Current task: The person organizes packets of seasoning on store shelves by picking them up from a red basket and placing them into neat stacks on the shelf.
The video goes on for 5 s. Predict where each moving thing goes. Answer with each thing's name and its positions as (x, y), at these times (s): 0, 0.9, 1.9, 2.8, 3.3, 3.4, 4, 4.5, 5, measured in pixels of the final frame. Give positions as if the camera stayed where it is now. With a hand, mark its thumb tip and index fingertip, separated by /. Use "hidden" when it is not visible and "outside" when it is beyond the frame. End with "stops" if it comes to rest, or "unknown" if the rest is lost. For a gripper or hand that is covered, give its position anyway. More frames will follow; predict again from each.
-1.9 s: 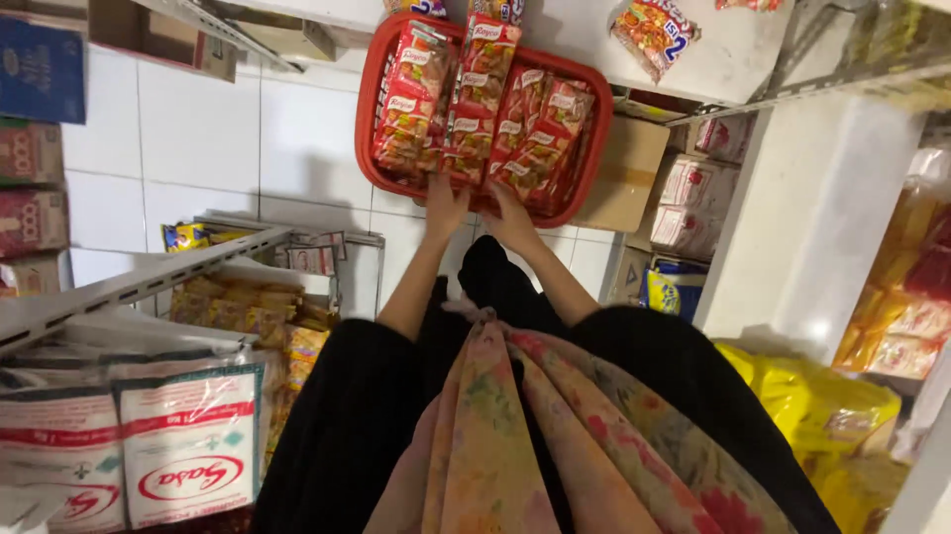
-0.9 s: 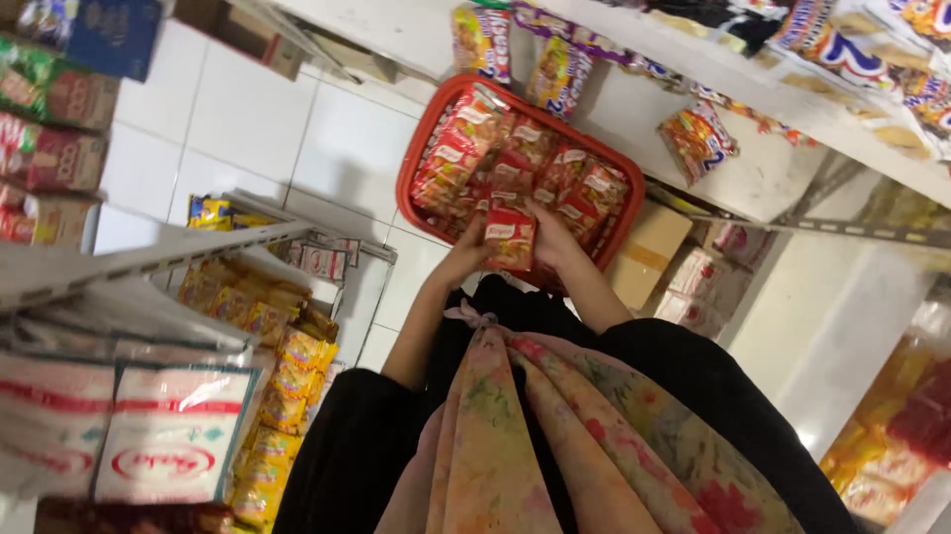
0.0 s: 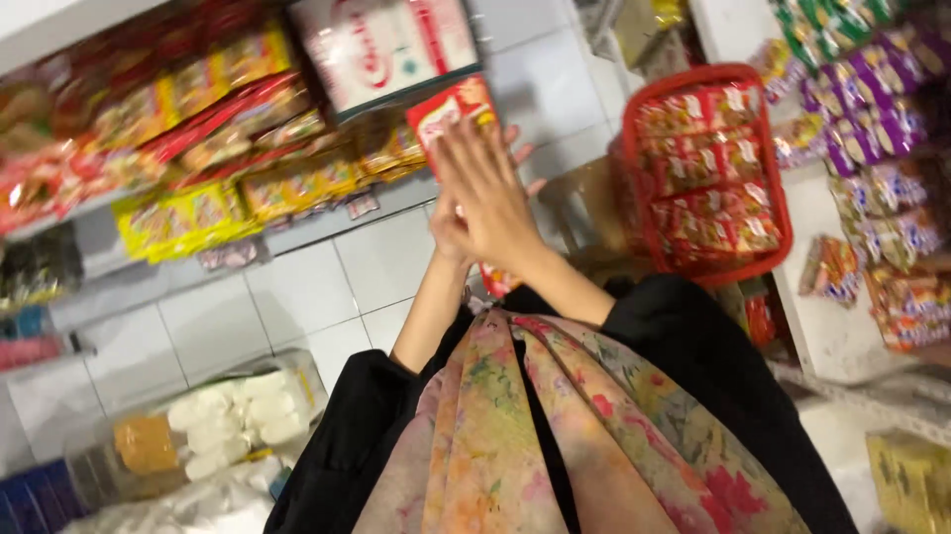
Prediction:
red Royco sachet strip: (467, 156) (71, 418) outside outside outside outside outside hidden hidden
left hand: (435, 170)/(478, 129) (80, 415)/(74, 349) outside unknown
right hand: (428, 227)/(437, 144) (249, 382)/(210, 350) (23, 196)/outside unknown

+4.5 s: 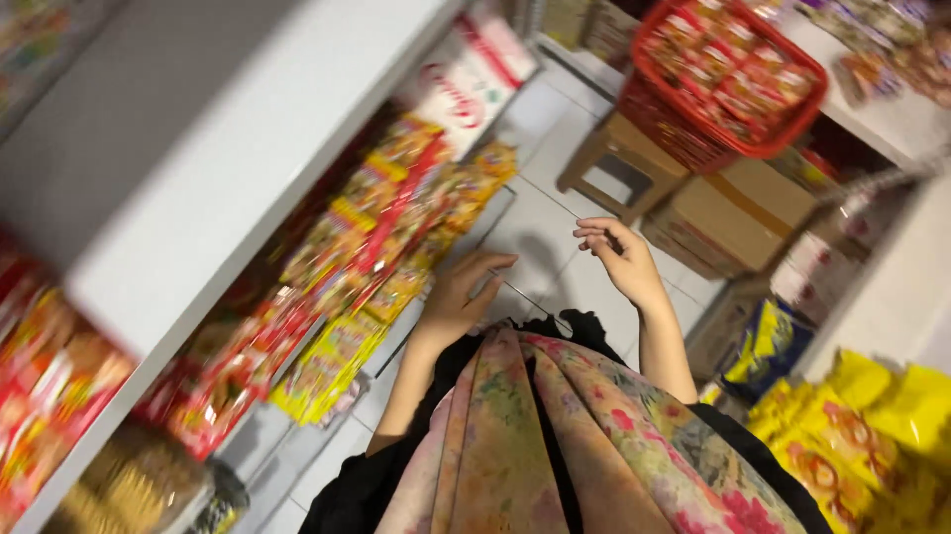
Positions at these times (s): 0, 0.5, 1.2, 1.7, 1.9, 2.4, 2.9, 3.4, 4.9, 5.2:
red Royco sachet strip: hidden hidden (704, 70) (703, 71) (709, 60) outside (746, 111) (551, 225) (180, 498) outside
left hand: (501, 280)/(510, 260) (652, 214)/(667, 204) (670, 94)/(660, 87) (684, 84)/(670, 91) (692, 66)/(681, 65) outside (740, 78)/(783, 80) (529, 246)/(550, 185) outside outside
right hand: (591, 237)/(580, 222) (707, 254)/(705, 239) (682, 114)/(685, 118) (711, 97)/(687, 116) (713, 81)/(691, 105) (770, 11)/(765, 8) (857, 60)/(887, 19) (667, 264)/(656, 214) (211, 448)/(181, 393) outside

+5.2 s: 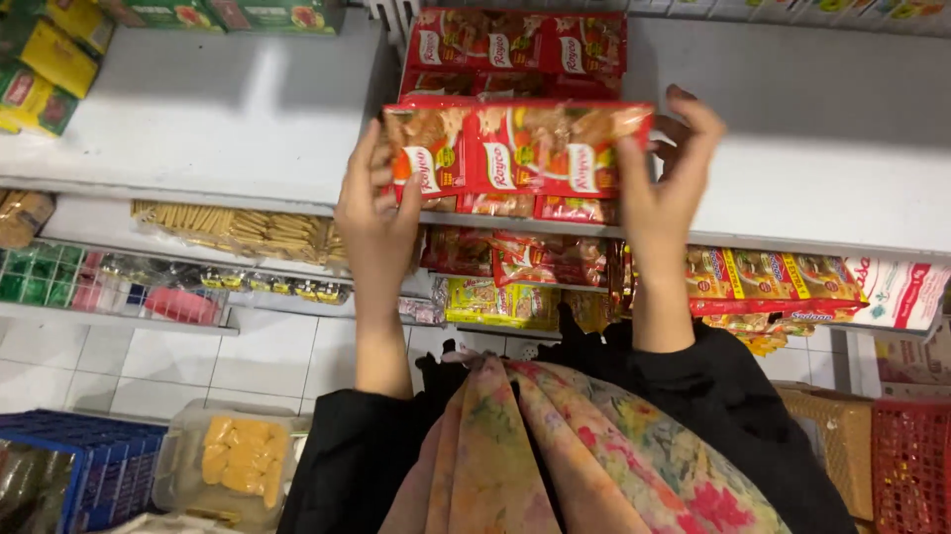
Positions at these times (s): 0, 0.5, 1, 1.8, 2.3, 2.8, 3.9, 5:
red Royco sachet strip: (517, 148) (506, 140) (510, 113) (510, 113) hidden hidden hidden hidden
left hand: (417, 180)/(383, 133) (423, 190)/(422, 182) (419, 186)/(422, 157) (554, 360)/(570, 367) outside outside outside outside
right hand: (619, 144)/(667, 109) (560, 188)/(577, 173) (587, 160)/(595, 159) (635, 529)/(644, 519) outside outside outside outside

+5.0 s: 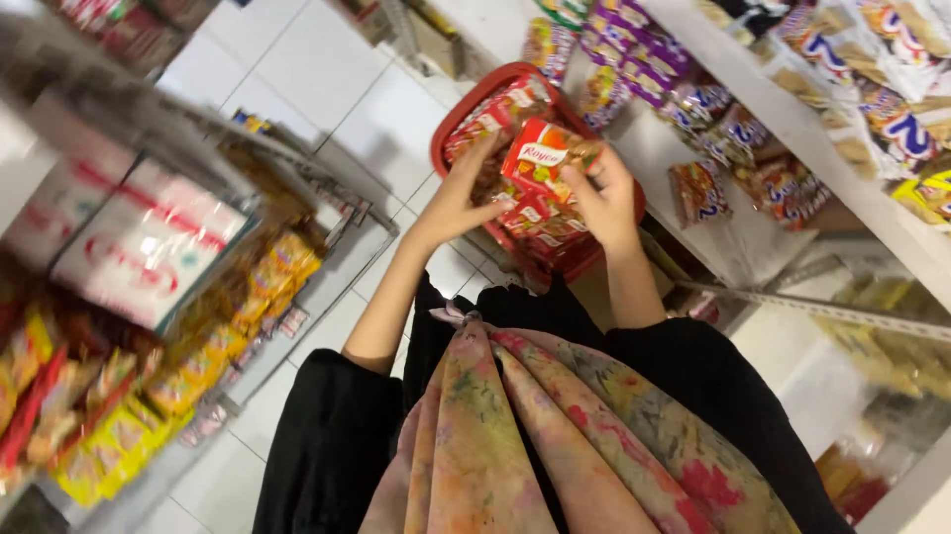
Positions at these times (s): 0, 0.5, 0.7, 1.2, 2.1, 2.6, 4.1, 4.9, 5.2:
red Royco sachet strip: (538, 178) (345, 346) (210, 467) outside outside outside outside outside hidden
left hand: (510, 208)/(496, 129) (298, 389)/(343, 333) outside/(223, 471) outside outside outside outside outside (252, 454)/(258, 436)
right hand: (567, 168)/(571, 148) (280, 422)/(278, 407) outside outside/(205, 530) outside outside outside (143, 461)/(114, 451) (307, 450)/(304, 436)

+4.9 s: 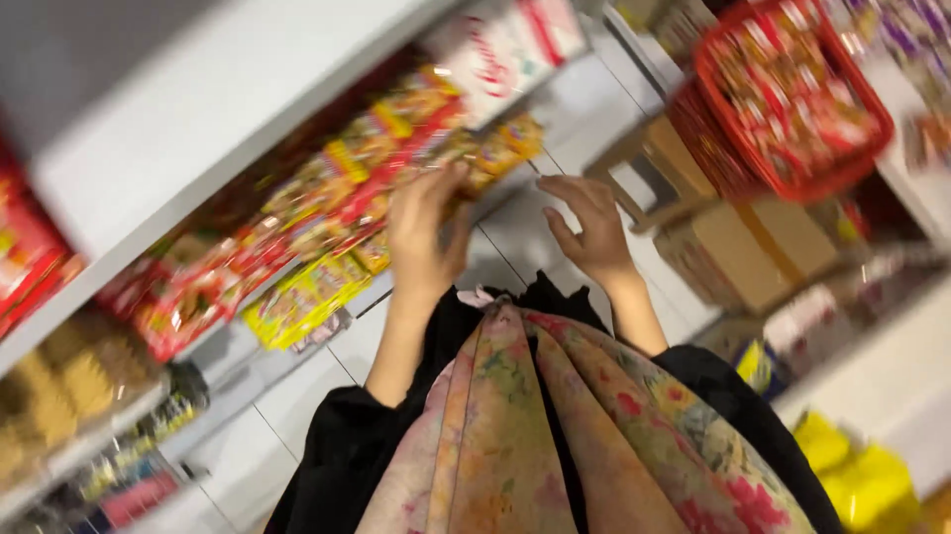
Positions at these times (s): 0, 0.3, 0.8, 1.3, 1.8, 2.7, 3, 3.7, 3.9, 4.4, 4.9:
bunch of red Royco sachet strips: hidden hidden hidden (766, 36) (769, 41) outside outside outside outside (661, 360) (419, 337)
left hand: (458, 210)/(454, 175) (645, 230)/(664, 209) (726, 155)/(738, 146) (727, 54)/(733, 40) (735, 62)/(725, 60) outside outside outside outside (629, 320)/(669, 323) (389, 323)/(417, 301)
right hand: (549, 212)/(543, 186) (691, 241)/(702, 220) (750, 184)/(762, 166) (729, 87)/(742, 86) (750, 68)/(760, 93) outside outside outside (945, 451)/outside (646, 377)/(716, 373) (434, 365)/(467, 332)

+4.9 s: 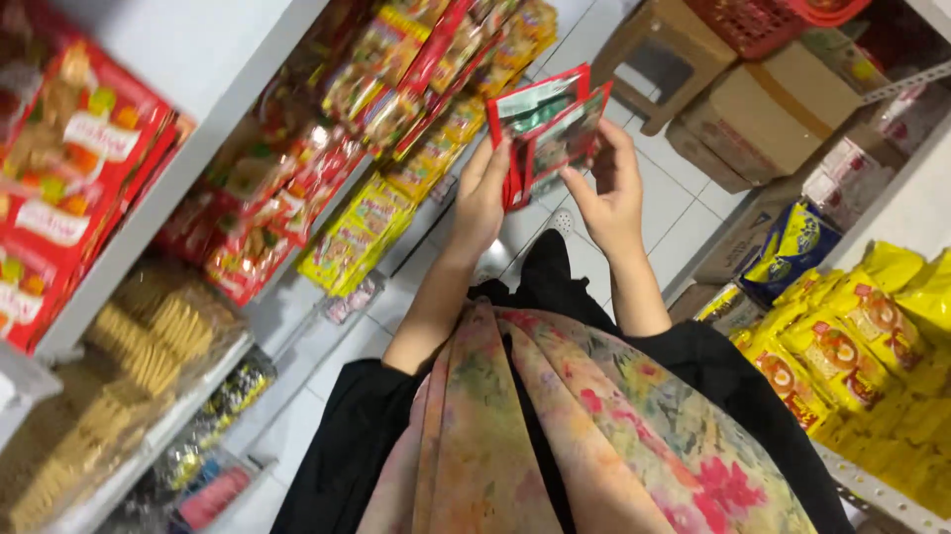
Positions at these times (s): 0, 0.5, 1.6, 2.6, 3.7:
bunch of red Royco sachet strips: (544, 136) (523, 163) (670, 104) (660, 99) (639, 73)
left hand: (501, 142)/(522, 118) (493, 157)/(506, 123) (624, 152)/(622, 109) (636, 61)/(627, 16) (563, 39)/outside
right hand: (559, 172)/(595, 117) (540, 144)/(563, 105) outside (689, 103)/(707, 30) (660, 81)/(670, 54)

